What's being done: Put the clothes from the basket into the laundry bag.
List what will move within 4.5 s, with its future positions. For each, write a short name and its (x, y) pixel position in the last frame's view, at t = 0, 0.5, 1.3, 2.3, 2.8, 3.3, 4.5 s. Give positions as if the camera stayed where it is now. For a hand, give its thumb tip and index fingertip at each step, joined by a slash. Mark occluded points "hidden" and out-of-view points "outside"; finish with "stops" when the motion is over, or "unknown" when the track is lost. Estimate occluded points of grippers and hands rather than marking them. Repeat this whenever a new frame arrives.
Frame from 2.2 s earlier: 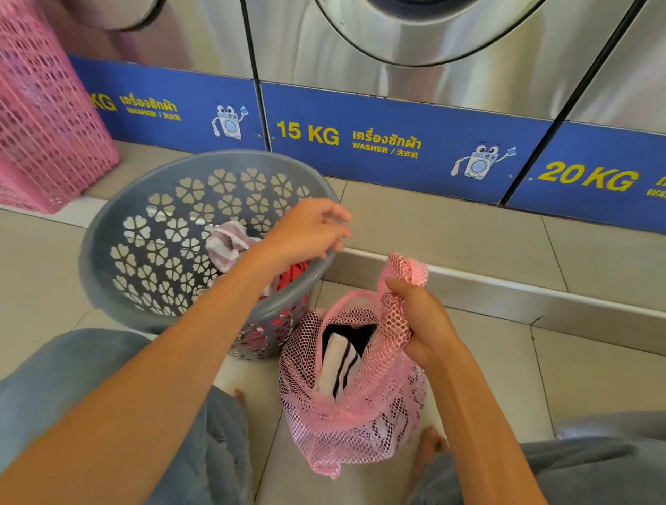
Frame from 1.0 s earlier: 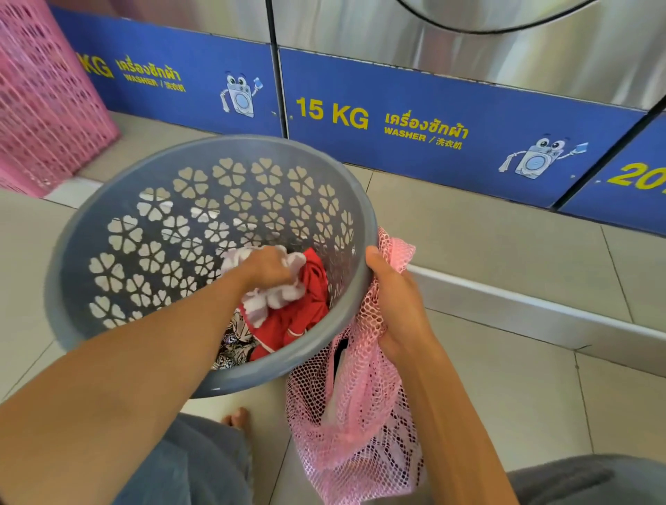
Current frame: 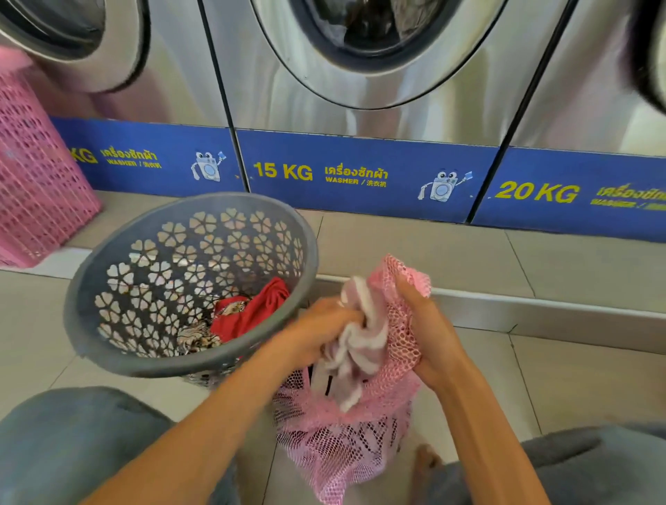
pink mesh laundry bag: (349, 416) (362, 405) (352, 407) (354, 412) (343, 410) (322, 397) (334, 398)
mauve and white striped towel: (356, 338) (359, 352) (352, 361) (351, 381) (335, 365) stops
red garment: (253, 310) (253, 310) (253, 310) (253, 310) (253, 310) (258, 317) (248, 284)
left hand: (367, 330)/(372, 326) (363, 341)/(361, 347) (347, 374)/(344, 335) (374, 360)/(366, 363) (345, 307)/(357, 286) (283, 285)/(297, 282) (223, 268)/(235, 256)
right hand: (393, 280)/(369, 288) (380, 300)/(361, 310) (383, 289)/(365, 300) (373, 314)/(365, 316) (361, 306)/(349, 304) (320, 285)/(313, 284) (339, 278)/(341, 285)

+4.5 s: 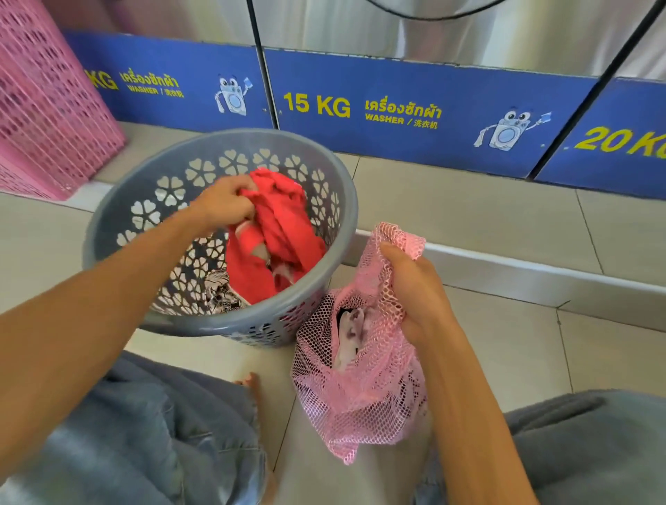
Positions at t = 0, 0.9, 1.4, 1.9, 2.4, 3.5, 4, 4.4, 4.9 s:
pink mesh laundry bag: (361, 370) (381, 411) (393, 399) (387, 408) (353, 375) (344, 328) (351, 369) (370, 392) (403, 432)
red garment: (273, 235) (391, 287) (383, 354) (367, 382) (348, 377) stops
black and white patterned garment: (221, 292) (221, 292) (221, 292) (221, 292) (221, 292) (260, 291) (254, 232) (287, 280) (373, 403)
left hand: (246, 215)/(259, 202) (388, 302)/(414, 288) (411, 406)/(418, 406) (391, 371)/(398, 369) (305, 232)/(315, 228) (267, 303)/(286, 275) (268, 204)/(276, 186) unknown
right hand: (377, 238)/(377, 244) (460, 267)/(439, 267) (443, 267)/(427, 262) (437, 274)/(420, 276) (357, 197)/(367, 220) (334, 209)/(342, 217) (359, 228)/(362, 227) (410, 236)/(401, 243) (449, 249)/(422, 254)

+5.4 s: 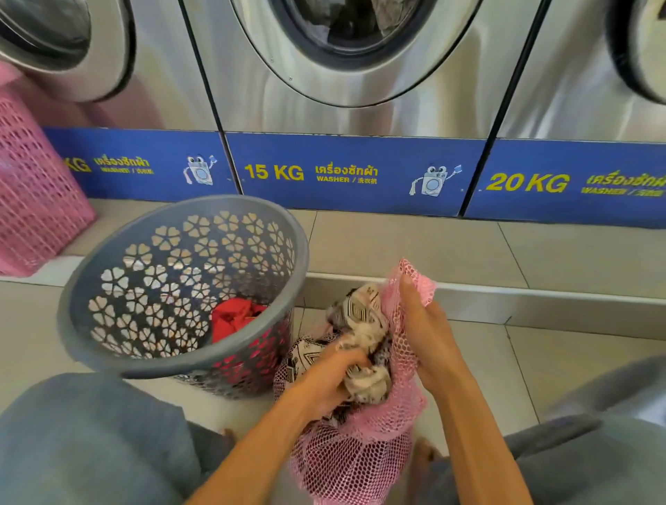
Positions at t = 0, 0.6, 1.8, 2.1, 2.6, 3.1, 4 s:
pink mesh laundry bag: (359, 427) (357, 425) (357, 424) (340, 418) (332, 400) (329, 382) (339, 394)
black and white patterned garment: (349, 349) (337, 374) (367, 362) hidden hidden hidden hidden
red garment with striped trim: (236, 318) (236, 318) (236, 318) (236, 318) (236, 318) (248, 333) (236, 304)
left hand: (374, 366)/(384, 349) (348, 384)/(343, 355) (360, 376)/(367, 375) (299, 263)/(304, 256) (266, 293)/(269, 302) (266, 341)/(272, 321) (226, 281)/(228, 272)
right hand: (402, 271)/(380, 279) (398, 280)/(384, 278) (381, 289)/(372, 295) (334, 275)/(340, 272) (307, 281)/(328, 281) (303, 307)/(303, 301) (306, 306)/(332, 304)

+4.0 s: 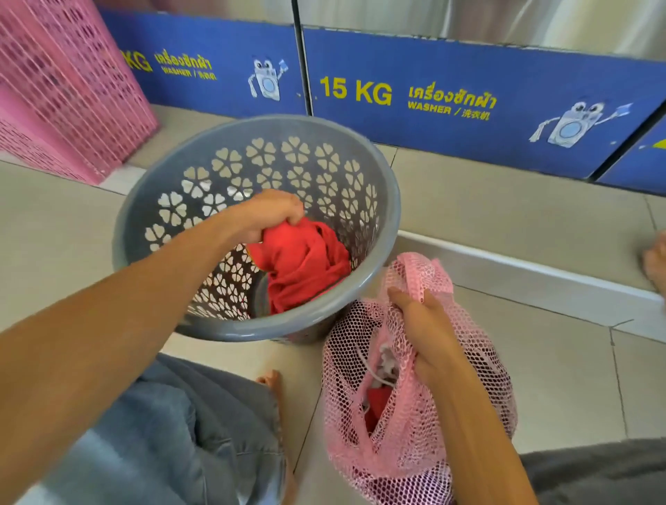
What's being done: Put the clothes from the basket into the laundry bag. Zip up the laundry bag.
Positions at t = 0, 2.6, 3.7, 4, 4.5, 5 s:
pink mesh laundry bag: (411, 390) (490, 491) (468, 442) (451, 444) (442, 430) (449, 428)
red garment with striped trim: (302, 262) (523, 421) (474, 380) stops
left hand: (292, 229)/(295, 219) (455, 339)/(467, 336) (376, 366)/(359, 361) (423, 465)/(425, 462) (456, 421)/(418, 433) (480, 390)/(440, 402)
right hand: (387, 280)/(413, 277) (587, 307)/(543, 300) (593, 315)/(563, 312) (563, 316)/(543, 322) (548, 332)/(551, 311) (422, 435)/(428, 438)

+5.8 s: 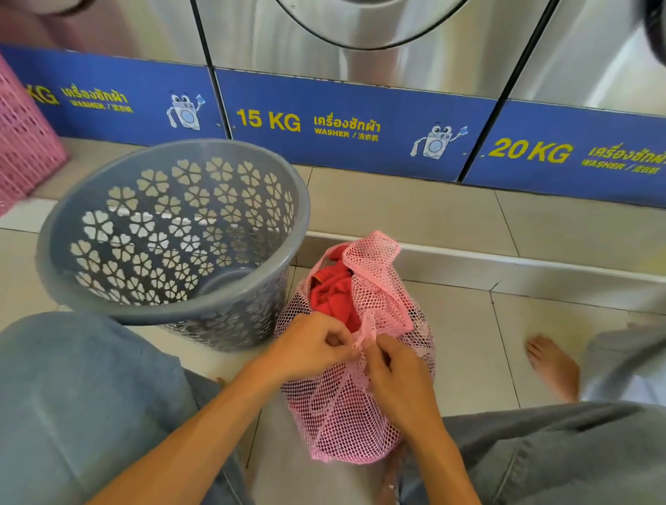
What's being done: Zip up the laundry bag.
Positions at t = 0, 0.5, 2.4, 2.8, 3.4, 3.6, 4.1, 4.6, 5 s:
pink mesh laundry bag: (356, 349) (358, 350) (357, 374) (354, 384) (343, 383) (343, 382) (343, 379) (344, 380) (361, 359)
left hand: (365, 353)/(360, 350) (353, 337)/(357, 340) (361, 238)/(362, 238) (333, 269)/(334, 279) (320, 324)/(322, 325) (312, 324)/(296, 315) (323, 324)/(284, 319) (331, 338)/(290, 334) (350, 308)/(339, 303)

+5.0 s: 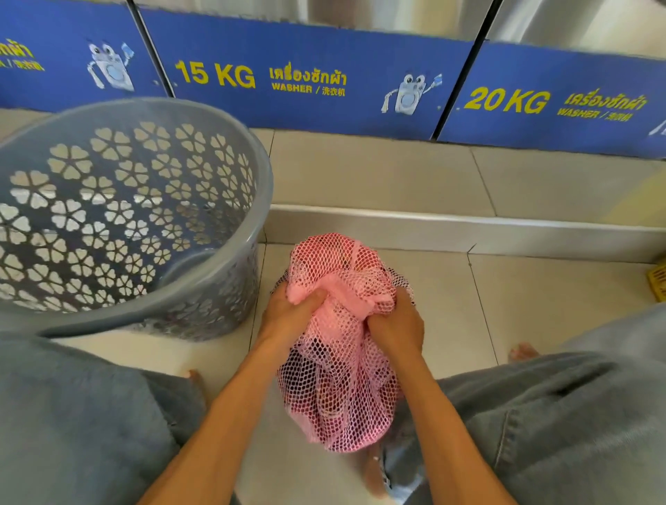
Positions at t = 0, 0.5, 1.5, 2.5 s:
pink mesh laundry bag: (340, 342) (369, 171) (340, 134) (332, 112)
left hand: (325, 288)/(312, 283) (337, 135)/(320, 127) (325, 140)/(316, 135) (307, 124)/(305, 116)
right hand: (363, 300)/(381, 286) (399, 120)/(389, 94) (353, 152)/(354, 136) (347, 130)/(346, 130)

